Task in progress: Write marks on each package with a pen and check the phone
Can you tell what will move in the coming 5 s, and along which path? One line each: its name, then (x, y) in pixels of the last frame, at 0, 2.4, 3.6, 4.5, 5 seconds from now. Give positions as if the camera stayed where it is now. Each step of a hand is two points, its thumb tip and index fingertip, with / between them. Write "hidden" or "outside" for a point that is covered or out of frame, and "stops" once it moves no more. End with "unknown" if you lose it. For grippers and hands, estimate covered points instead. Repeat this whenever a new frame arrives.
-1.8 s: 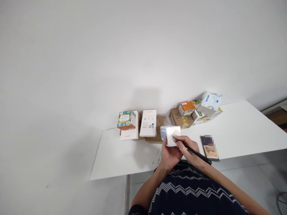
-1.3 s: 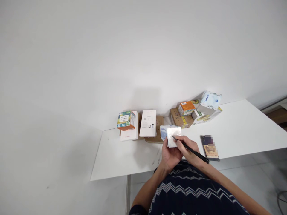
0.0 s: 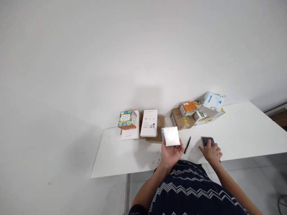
small white and blue box: (170, 136) (170, 131) hidden (140, 154) (137, 147)
smartphone with picture case: (210, 146) (181, 154) (181, 152) (206, 147) (205, 142)
left hand: (165, 137)/(175, 136) (169, 142)/(173, 152) unknown
right hand: (201, 145)/(210, 140) (182, 145)/(171, 146) (183, 143)/(170, 144) (212, 140)/(196, 138) (202, 144)/(206, 140)

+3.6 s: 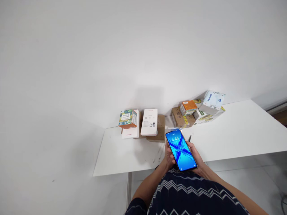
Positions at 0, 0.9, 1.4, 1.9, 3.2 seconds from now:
small white and blue box: hidden (141, 152) (138, 145) stops
smartphone with picture case: (181, 150) (205, 145) (206, 140) (204, 141) (206, 150)
small orange printed box: (188, 107) (188, 107) (188, 107) (188, 107) (197, 123)
right hand: (182, 141)/(170, 142) (211, 138)/(195, 136) (202, 142)/(206, 139) (200, 141)/(203, 137) (201, 126)/(204, 122)

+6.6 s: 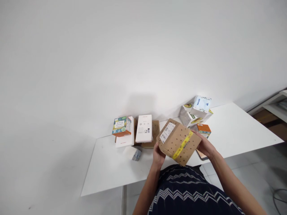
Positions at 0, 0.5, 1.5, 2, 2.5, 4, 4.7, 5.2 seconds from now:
black pen: hidden hidden hidden hidden hidden (202, 148) (201, 147) (192, 134)
brown cardboard box with yellow tape: (180, 142) (181, 141) (177, 141) (173, 146) (175, 145) (179, 153) stops
left hand: (158, 141)/(162, 137) (166, 142)/(166, 139) (161, 137)/(168, 137) (154, 139)/(163, 138) (161, 139)/(167, 139) (164, 145)/(162, 136) stops
right hand: (194, 131)/(189, 131) (195, 135)/(191, 129) (195, 135)/(190, 138) unknown

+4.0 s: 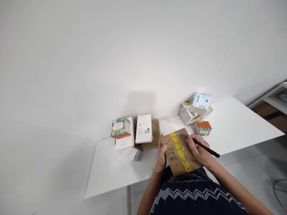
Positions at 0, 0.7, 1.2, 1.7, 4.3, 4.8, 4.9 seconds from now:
black pen: (203, 146) (202, 146) (193, 132) hidden hidden hidden hidden
smartphone with picture case: (204, 148) (204, 148) (204, 148) (202, 144) (198, 148) (197, 145) (200, 147)
right hand: (189, 139)/(187, 139) (189, 139)/(188, 140) (188, 132)/(189, 137) (192, 143)/(194, 142) (201, 138)/(186, 137) (196, 148)/(197, 143) (195, 150)/(196, 144)

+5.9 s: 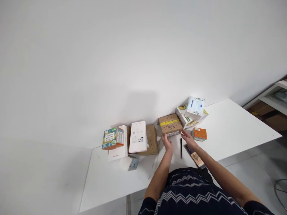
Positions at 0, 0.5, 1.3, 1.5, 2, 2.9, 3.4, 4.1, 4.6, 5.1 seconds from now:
black pen: (181, 148) (181, 148) (181, 148) (181, 148) hidden hidden (180, 147) (176, 157) (189, 149) (185, 150)
small orange printed box: (200, 134) (199, 134) (177, 146) (171, 147) (167, 146) (162, 150) (160, 149) (164, 143) (171, 143) (167, 149)
right hand: (182, 135)/(180, 130) (193, 133)/(201, 129) (186, 144)/(182, 136) (181, 145)/(174, 138) (178, 142)/(171, 142) (175, 145)/(173, 150) (178, 151)/(180, 150) (168, 154)/(171, 138) (178, 142)/(170, 140) (174, 145)/(163, 147)

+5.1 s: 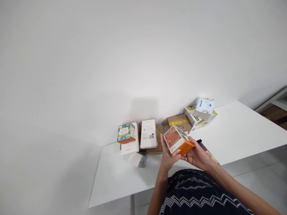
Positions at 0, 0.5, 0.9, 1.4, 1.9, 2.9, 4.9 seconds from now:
black pen: (197, 142) (213, 139) (207, 146) (200, 149) (199, 148) (188, 148) hidden
smartphone with picture case: (208, 153) (208, 153) (208, 153) (208, 153) (208, 153) (208, 153) (187, 155)
small orange printed box: (178, 142) (172, 141) (177, 143) (176, 144) (176, 144) (175, 143) hidden
left hand: (180, 154)/(162, 133) (168, 143)/(162, 136) (173, 145)/(167, 137) (173, 145)/(167, 138) (172, 146)/(167, 138) (170, 144)/(165, 138) unknown
right hand: (186, 138)/(175, 140) (207, 128)/(197, 133) (190, 140)/(187, 137) (184, 141)/(182, 142) (183, 140)/(181, 142) (186, 153)/(187, 151) (188, 144)/(174, 148)

